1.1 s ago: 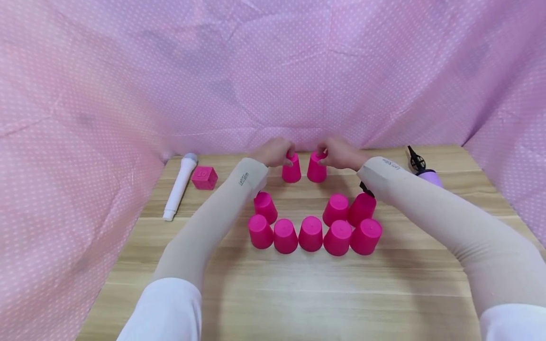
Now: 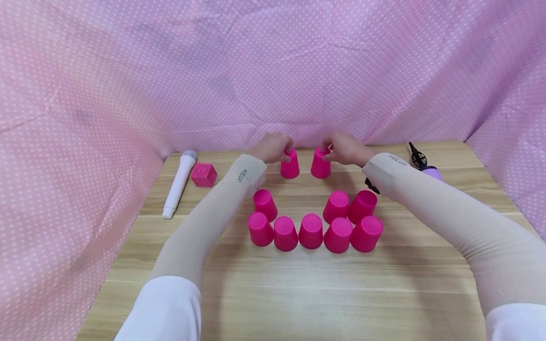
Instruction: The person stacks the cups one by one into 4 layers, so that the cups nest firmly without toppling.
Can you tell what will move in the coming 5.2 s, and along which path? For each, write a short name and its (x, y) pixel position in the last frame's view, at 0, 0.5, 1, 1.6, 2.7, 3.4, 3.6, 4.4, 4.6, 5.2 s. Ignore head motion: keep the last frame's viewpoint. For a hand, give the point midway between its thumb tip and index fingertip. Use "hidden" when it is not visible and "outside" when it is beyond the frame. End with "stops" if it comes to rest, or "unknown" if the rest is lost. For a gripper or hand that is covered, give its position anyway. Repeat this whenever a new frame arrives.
pink plastic cup: (265, 205) (265, 205) (265, 205) (265, 205) (265, 206) (259, 181) (258, 172) (257, 165) stops
pink plastic cup: (336, 207) (336, 207) (336, 207) (335, 206) (335, 207) (342, 177) (348, 169) (351, 164) stops
left hand: (286, 158) (281, 157) (260, 204) (257, 207) (260, 206) (255, 176) (255, 166) (252, 160) stops
right hand: (324, 157) (325, 156) (341, 202) (340, 206) (340, 206) (348, 171) (353, 161) (357, 157) stops

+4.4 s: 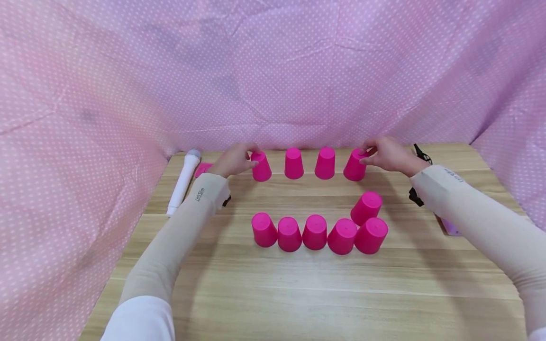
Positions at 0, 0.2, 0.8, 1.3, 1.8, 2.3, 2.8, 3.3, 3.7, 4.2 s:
left hand: (257, 160) (258, 160) (260, 158) (258, 153) (260, 212) (258, 236) (257, 235) stops
right hand: (362, 158) (362, 158) (362, 158) (366, 159) (373, 205) stops

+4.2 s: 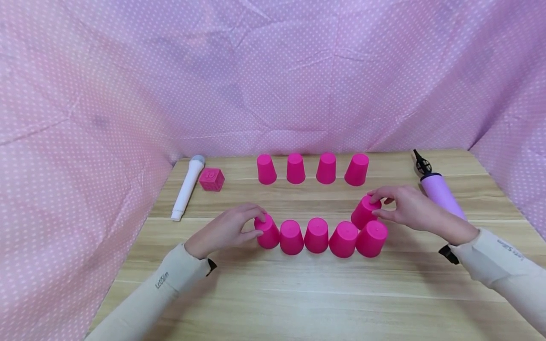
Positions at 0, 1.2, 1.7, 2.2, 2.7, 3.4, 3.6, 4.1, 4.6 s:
pink plastic cup: (366, 210) (347, 149) stops
pink plastic cup: (267, 232) (272, 150) (269, 146) (272, 147) (278, 147) stops
left hand: (260, 232) (266, 145) (265, 139) (268, 139) (277, 139) stops
right hand: (373, 211) (350, 141) stops

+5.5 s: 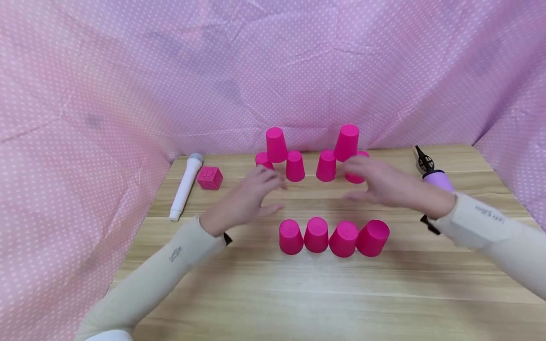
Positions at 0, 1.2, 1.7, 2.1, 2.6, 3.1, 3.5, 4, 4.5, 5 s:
pink plastic cup: (291, 237) (291, 237) (291, 238) (288, 223) (285, 205) (281, 194) (280, 192) (277, 193) (275, 190) (271, 163)
pink plastic cup: (317, 235) (316, 235) (316, 235) (317, 204) (314, 165) (311, 144) stops
left hand: (284, 197) (286, 241) (287, 240) (282, 225) (277, 206) (274, 193) (273, 190) (270, 192) (268, 189) (263, 160)
right hand: (340, 189) (318, 237) (319, 237) (322, 205) (319, 161) (312, 137) stops

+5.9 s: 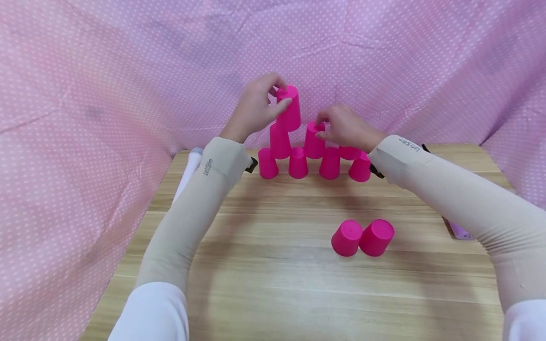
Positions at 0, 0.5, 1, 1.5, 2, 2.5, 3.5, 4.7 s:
left hand: (287, 94) (294, 93) (297, 95) (297, 96) (296, 97) (295, 96) (282, 113) (345, 228)
right hand: (316, 132) (315, 132) (315, 133) (316, 133) (316, 132) (318, 131) (353, 151) (391, 244)

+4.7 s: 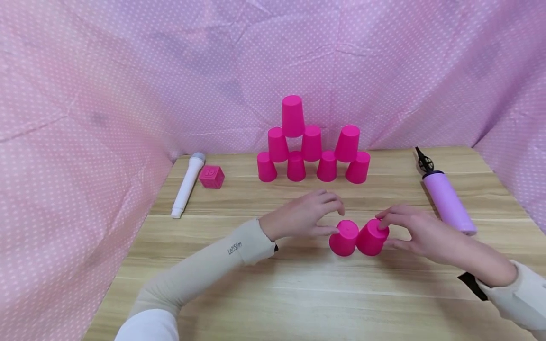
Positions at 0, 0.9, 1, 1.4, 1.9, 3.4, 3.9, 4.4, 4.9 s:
pink plastic cup: (344, 238) (345, 238) (345, 238) (344, 240) (337, 234) (303, 170) stops
pink plastic cup: (372, 237) (372, 238) (372, 238) (371, 237) (369, 235) (334, 116) stops
left hand: (339, 227) (344, 240) (344, 241) (346, 242) (337, 234) (297, 168) stops
right hand: (383, 242) (383, 242) (382, 242) (380, 240) (379, 236) (339, 104) (335, 101) stops

